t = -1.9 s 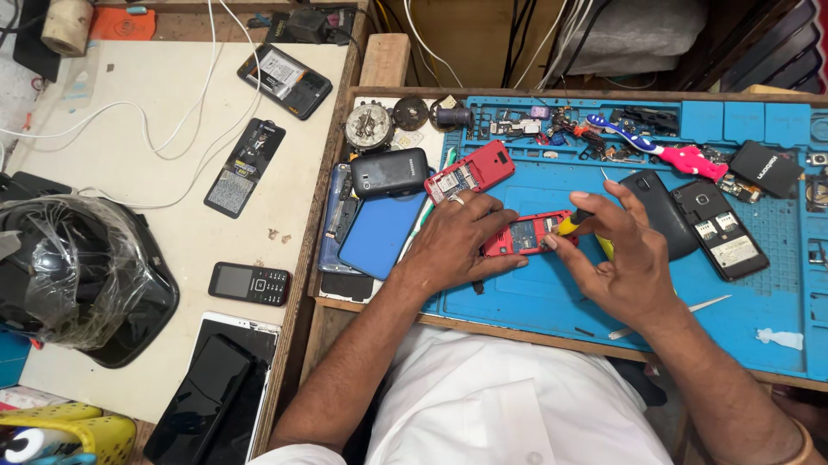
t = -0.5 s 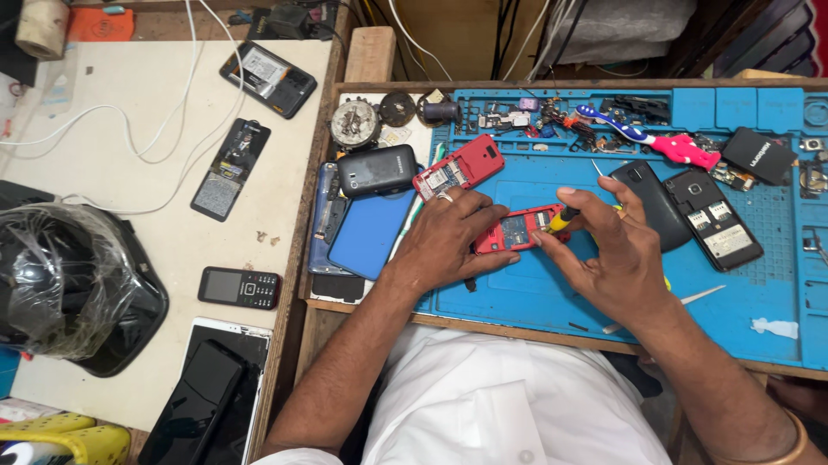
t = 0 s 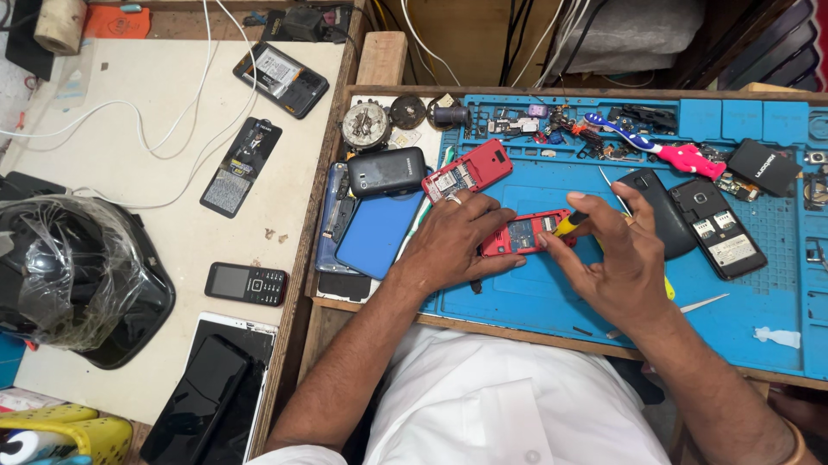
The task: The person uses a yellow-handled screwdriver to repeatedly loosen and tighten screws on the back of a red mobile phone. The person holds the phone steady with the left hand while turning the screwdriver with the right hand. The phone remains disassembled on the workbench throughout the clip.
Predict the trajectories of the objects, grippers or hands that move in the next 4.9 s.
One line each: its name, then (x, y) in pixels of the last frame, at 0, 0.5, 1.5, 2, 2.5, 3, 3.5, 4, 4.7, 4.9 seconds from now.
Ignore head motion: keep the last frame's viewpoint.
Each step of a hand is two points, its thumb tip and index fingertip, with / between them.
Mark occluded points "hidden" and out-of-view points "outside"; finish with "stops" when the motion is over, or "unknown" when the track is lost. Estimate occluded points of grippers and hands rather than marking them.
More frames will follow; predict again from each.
right hand: (544, 241)/(576, 198) (542, 243)/(578, 204) (550, 247)/(585, 206) (560, 241)/(590, 199) (557, 251)/(592, 204) (562, 255)/(591, 214) (556, 254)/(592, 208) (561, 258)/(590, 211) stops

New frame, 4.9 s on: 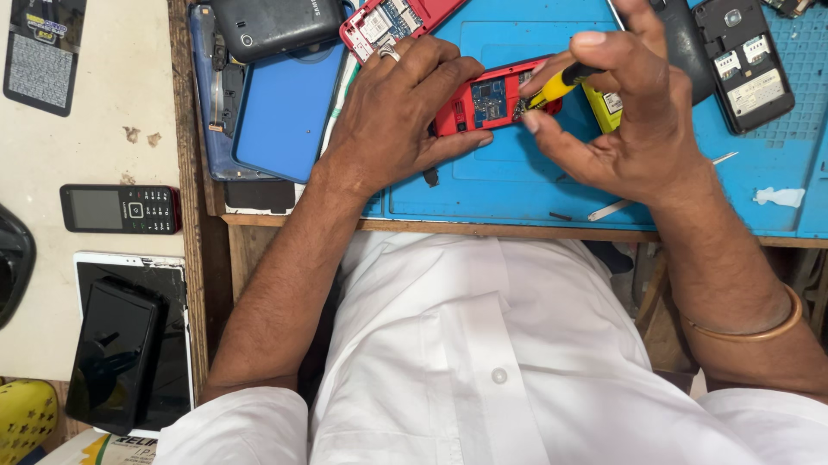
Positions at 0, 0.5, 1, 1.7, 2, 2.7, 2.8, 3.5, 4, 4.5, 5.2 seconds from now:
yellow and black screwdriver: (556, 87) (583, 64) (576, 66) (566, 80) (561, 83) (563, 92) (565, 91) (590, 74) (567, 84) (557, 96) (546, 106)
red phone with exposed blue circuit board: (495, 98) (495, 98) (497, 99) (497, 99) (495, 99) (505, 113) (505, 114) (502, 114) (504, 112) (502, 111) (498, 107)
left hand: (487, 149)/(474, 70) (485, 149)/(474, 73) (486, 152)/(475, 74) (484, 149)/(472, 72) (486, 149)/(470, 73) (487, 163)/(491, 85) (488, 163)/(493, 85) (487, 163)/(489, 86) (486, 164)/(488, 84) (484, 162)/(485, 83) (484, 156)/(480, 80)
right hand: (528, 117)/(578, 41) (550, 96)/(627, 8) (553, 103)/(627, 11) (541, 108)/(604, 23) (527, 111)/(592, 29) (549, 130)/(593, 49) (545, 128)/(588, 44) (556, 110)/(620, 7) (543, 116)/(609, 35) (537, 126)/(579, 56) (513, 132)/(554, 73)

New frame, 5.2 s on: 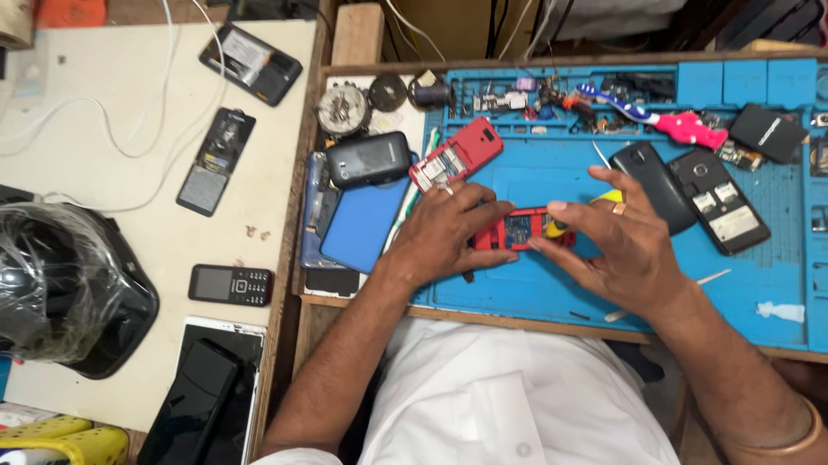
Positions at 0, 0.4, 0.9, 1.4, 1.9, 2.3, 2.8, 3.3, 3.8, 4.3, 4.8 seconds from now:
yellow and black screwdriver: (555, 229) (552, 234) (543, 235) (544, 230) (544, 226) (550, 218) (552, 218) (550, 220) (556, 208) (557, 210) (551, 222)
right hand: (533, 246)/(556, 207) (535, 255)/(555, 214) (530, 256)/(536, 228) (530, 248)/(544, 215) (530, 246)/(544, 210) (534, 243)/(555, 195) (527, 242)/(553, 197) (528, 242)/(550, 199) (535, 238)/(562, 185) (532, 239)/(561, 188) (534, 246)/(553, 204)

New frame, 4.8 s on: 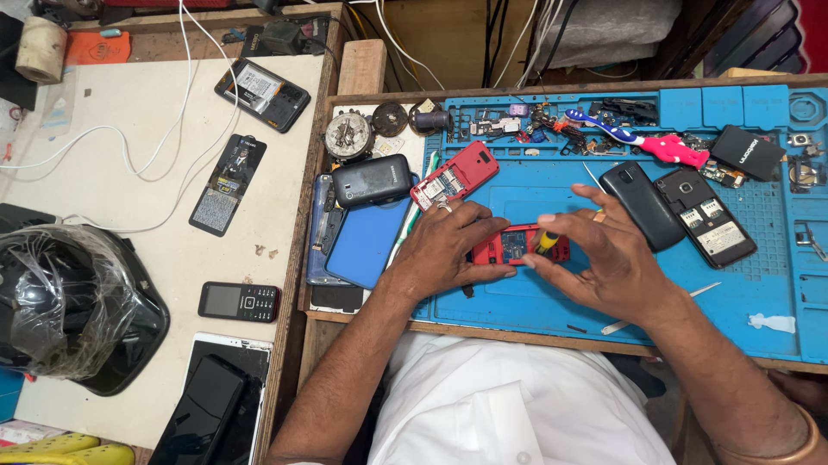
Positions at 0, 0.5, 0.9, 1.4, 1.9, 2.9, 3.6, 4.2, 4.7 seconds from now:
yellow and black screwdriver: (547, 240) (541, 248) (549, 237) (553, 237) (576, 221) (556, 236) (545, 247) (550, 236) (561, 225)
left hand: (510, 280)/(503, 227) (509, 280)/(505, 227) (512, 279)/(507, 226) (513, 276)/(511, 226) (515, 279)/(511, 227) (517, 263)/(499, 208) (514, 270)/(497, 217) (509, 274)/(491, 223) (512, 268)/(496, 214)
right hand: (533, 265)/(548, 222) (531, 269)/(536, 235) (541, 266)/(551, 220) (541, 262)/(559, 218) (560, 244)/(587, 187) (544, 253)/(558, 225) (541, 261)/(553, 231) (539, 261)/(556, 216) (543, 251)/(567, 204)

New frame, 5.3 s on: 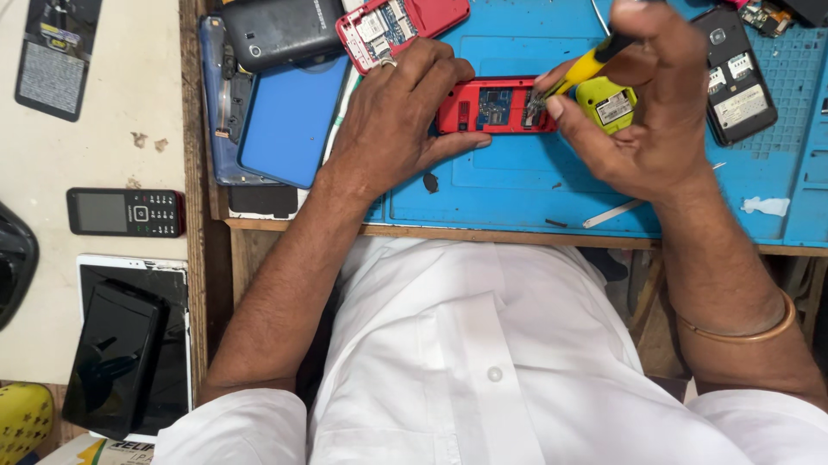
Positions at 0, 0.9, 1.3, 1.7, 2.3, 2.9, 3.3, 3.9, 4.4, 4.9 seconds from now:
yellow and black screwdriver: (583, 68) (559, 92) (557, 91) (576, 79) (552, 108) (565, 95) (575, 91) (568, 92) (564, 99) (554, 109)
right hand: (557, 101)/(619, 20) (543, 121)/(590, 61) (540, 114)/(583, 54) (547, 111)/(600, 32) (520, 140)/(565, 80) (531, 120)/(584, 40) (549, 116)/(604, 45) (545, 118)/(598, 41) (538, 127)/(584, 67) (528, 136)/(566, 83)

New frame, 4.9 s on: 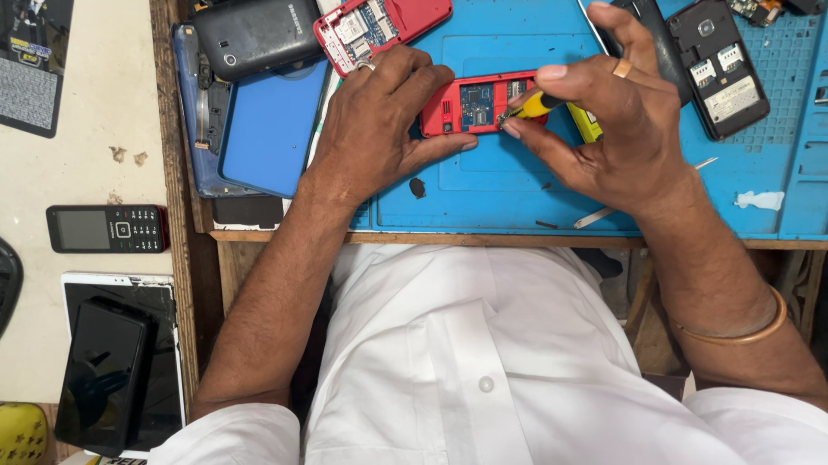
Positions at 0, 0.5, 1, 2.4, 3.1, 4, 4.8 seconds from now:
yellow and black screwdriver: (537, 105) (544, 95) (547, 96) (549, 93) (556, 84) stops
right hand: (513, 132)/(548, 78) (513, 126)/(565, 64) (514, 128)/(563, 62) (509, 118)/(560, 62) (514, 115)/(586, 32) (522, 117)/(572, 39) (520, 112)/(569, 51)

